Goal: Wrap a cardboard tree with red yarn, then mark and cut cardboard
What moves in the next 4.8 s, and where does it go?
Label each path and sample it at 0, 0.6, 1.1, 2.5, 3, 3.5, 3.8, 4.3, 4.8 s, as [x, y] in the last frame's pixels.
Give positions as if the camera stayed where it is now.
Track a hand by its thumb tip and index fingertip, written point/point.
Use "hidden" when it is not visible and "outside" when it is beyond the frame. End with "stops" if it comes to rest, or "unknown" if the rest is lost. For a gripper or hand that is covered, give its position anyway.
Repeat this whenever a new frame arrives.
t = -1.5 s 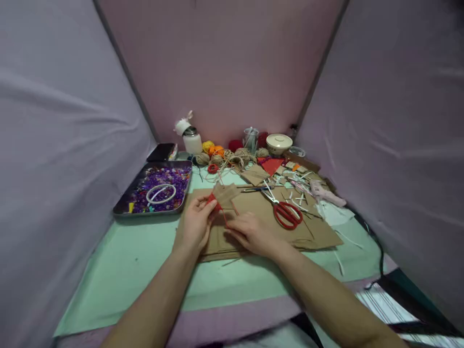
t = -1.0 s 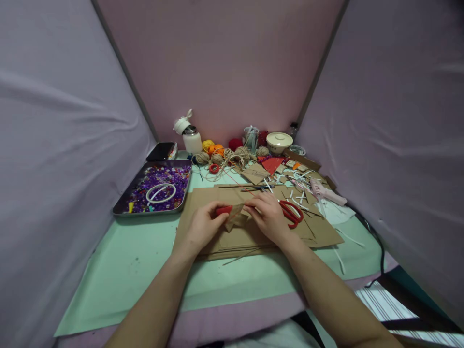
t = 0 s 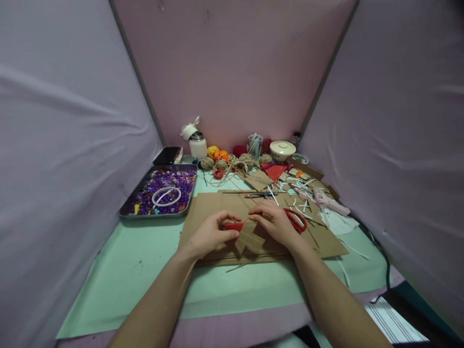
cardboard tree wrapped in red yarn: [246, 235] [180, 224] [171, 230] [238, 223] [250, 210] [247, 215] [244, 211] [238, 200] [231, 196]
small red yarn ball: [218, 174] [224, 185] hidden [240, 187] stops
left hand: [242, 235]/[240, 224] [177, 212]/[182, 208] [164, 208]/[177, 212] [231, 225]/[228, 213] [245, 209]/[242, 202] [243, 213]/[241, 206] [240, 208]/[236, 204] [233, 200]/[228, 197] [229, 198]/[223, 194]
right hand: [251, 216]/[249, 217] [253, 199]/[251, 200] unknown

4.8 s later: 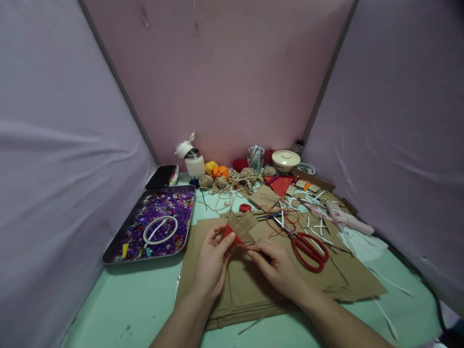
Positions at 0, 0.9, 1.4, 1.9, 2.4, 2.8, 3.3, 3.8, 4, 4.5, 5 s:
cardboard tree wrapped in red yarn: [238, 230] [254, 254] [264, 273] [242, 232] [237, 227] [235, 228] [243, 241] [261, 261] [261, 263] [264, 262] [239, 233]
left hand: [236, 234]/[228, 227] [252, 255]/[252, 241] [261, 270]/[262, 256] [238, 237]/[231, 226] [234, 235]/[225, 225] [233, 235]/[225, 226] [241, 243]/[241, 231] [256, 259]/[258, 246] [257, 261]/[258, 246] [259, 266]/[253, 245] [238, 239]/[229, 228]
right hand: [251, 254]/[246, 257] [266, 239]/[262, 239] [266, 243]/[266, 246] [264, 238]/[263, 244] [251, 259]/[248, 263] [249, 262]/[246, 265] [258, 256]/[254, 256] [271, 233]/[268, 235] [270, 233]/[268, 236] [265, 238]/[262, 243] [249, 263]/[244, 265]

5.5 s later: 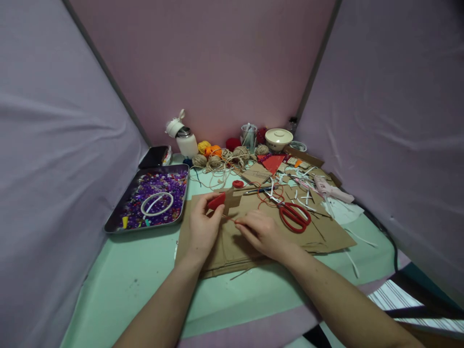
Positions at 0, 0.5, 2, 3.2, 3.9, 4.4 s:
cardboard tree wrapped in red yarn: [224, 201] [244, 222] [226, 205] [239, 212] [225, 201] hidden
left hand: [225, 205]/[222, 196] [241, 223]/[242, 211] [227, 205]/[219, 197] [238, 216]/[232, 203] [225, 204]/[215, 198] unknown
right hand: [239, 226]/[236, 228] [260, 197]/[258, 200] [236, 228]/[234, 231] [256, 201]/[253, 204] [235, 229]/[233, 231] [237, 229]/[235, 228]

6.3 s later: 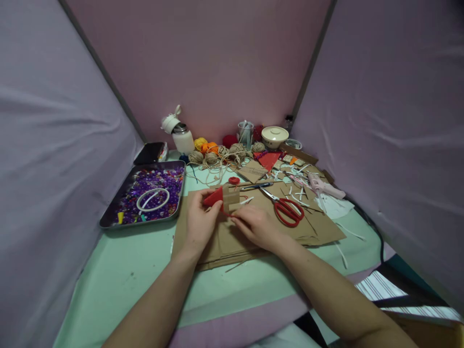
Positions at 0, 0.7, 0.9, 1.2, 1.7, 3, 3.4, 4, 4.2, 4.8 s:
cardboard tree wrapped in red yarn: hidden [238, 217] [239, 216] [230, 203] [225, 198] [183, 225] [208, 205] [215, 193] [211, 193] [225, 206]
small red yarn ball: [234, 180] [234, 180] [234, 180] [234, 180] [234, 180] hidden [256, 155] stops
right hand: [234, 220]/[232, 221] [253, 197]/[251, 199] [253, 197]/[250, 200] [248, 202]/[243, 205] [234, 217]/[231, 220] unknown

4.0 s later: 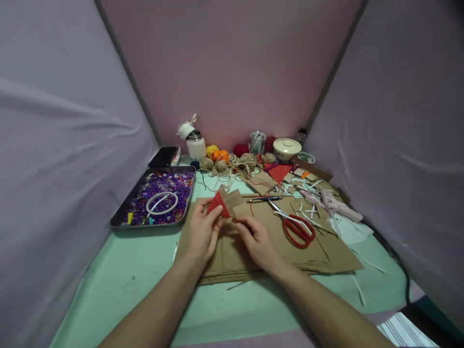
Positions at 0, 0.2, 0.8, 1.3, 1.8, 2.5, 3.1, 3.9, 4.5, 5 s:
cardboard tree wrapped in red yarn: [223, 204] [219, 203] [231, 218] [242, 233] [228, 209] [226, 210] [238, 228] [241, 220] [224, 209] [235, 225]
left hand: [223, 206]/[214, 201] [221, 206]/[212, 201] [230, 220]/[228, 209] [241, 232]/[240, 221] [229, 212]/[222, 203] [225, 210]/[219, 203] [236, 229]/[237, 219] [238, 222]/[233, 211] [224, 210]/[217, 203] [234, 227]/[234, 217]
right hand: [237, 226]/[232, 224] [237, 231]/[230, 230] [251, 218]/[246, 219] [258, 211]/[256, 214] [246, 223]/[241, 228] [234, 240]/[231, 241] [254, 219]/[256, 223] [256, 215]/[254, 222] [235, 239]/[235, 245] [249, 225]/[249, 228]

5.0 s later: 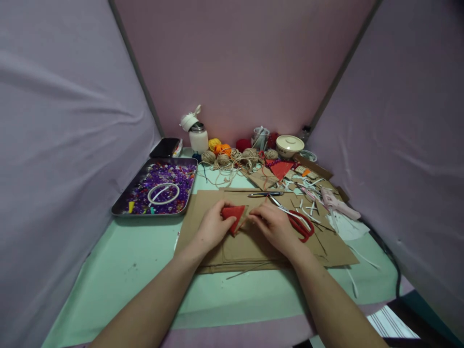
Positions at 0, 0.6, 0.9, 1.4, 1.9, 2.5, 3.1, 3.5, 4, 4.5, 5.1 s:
cardboard tree wrapped in red yarn: [237, 217] [245, 227] [239, 210] [229, 202] [227, 201] [236, 210] [241, 229] [244, 228] [238, 205] [229, 200] [237, 211]
left hand: [235, 218]/[236, 209] [244, 226]/[242, 215] [239, 211]/[232, 201] [229, 202]/[220, 195] [227, 201]/[218, 195] [232, 213]/[233, 203] [238, 228]/[240, 218] [244, 228]/[241, 216] [235, 209]/[227, 197] [229, 201]/[220, 194] [234, 211]/[232, 202]
right hand: [251, 217]/[250, 220] [261, 209]/[261, 213] [258, 208]/[255, 213] [239, 227]/[235, 229] [240, 226]/[235, 226] [247, 223]/[247, 224] [258, 215]/[258, 218] [260, 214]/[259, 218] [252, 215]/[250, 220] [239, 229]/[243, 235] [246, 223]/[246, 224]

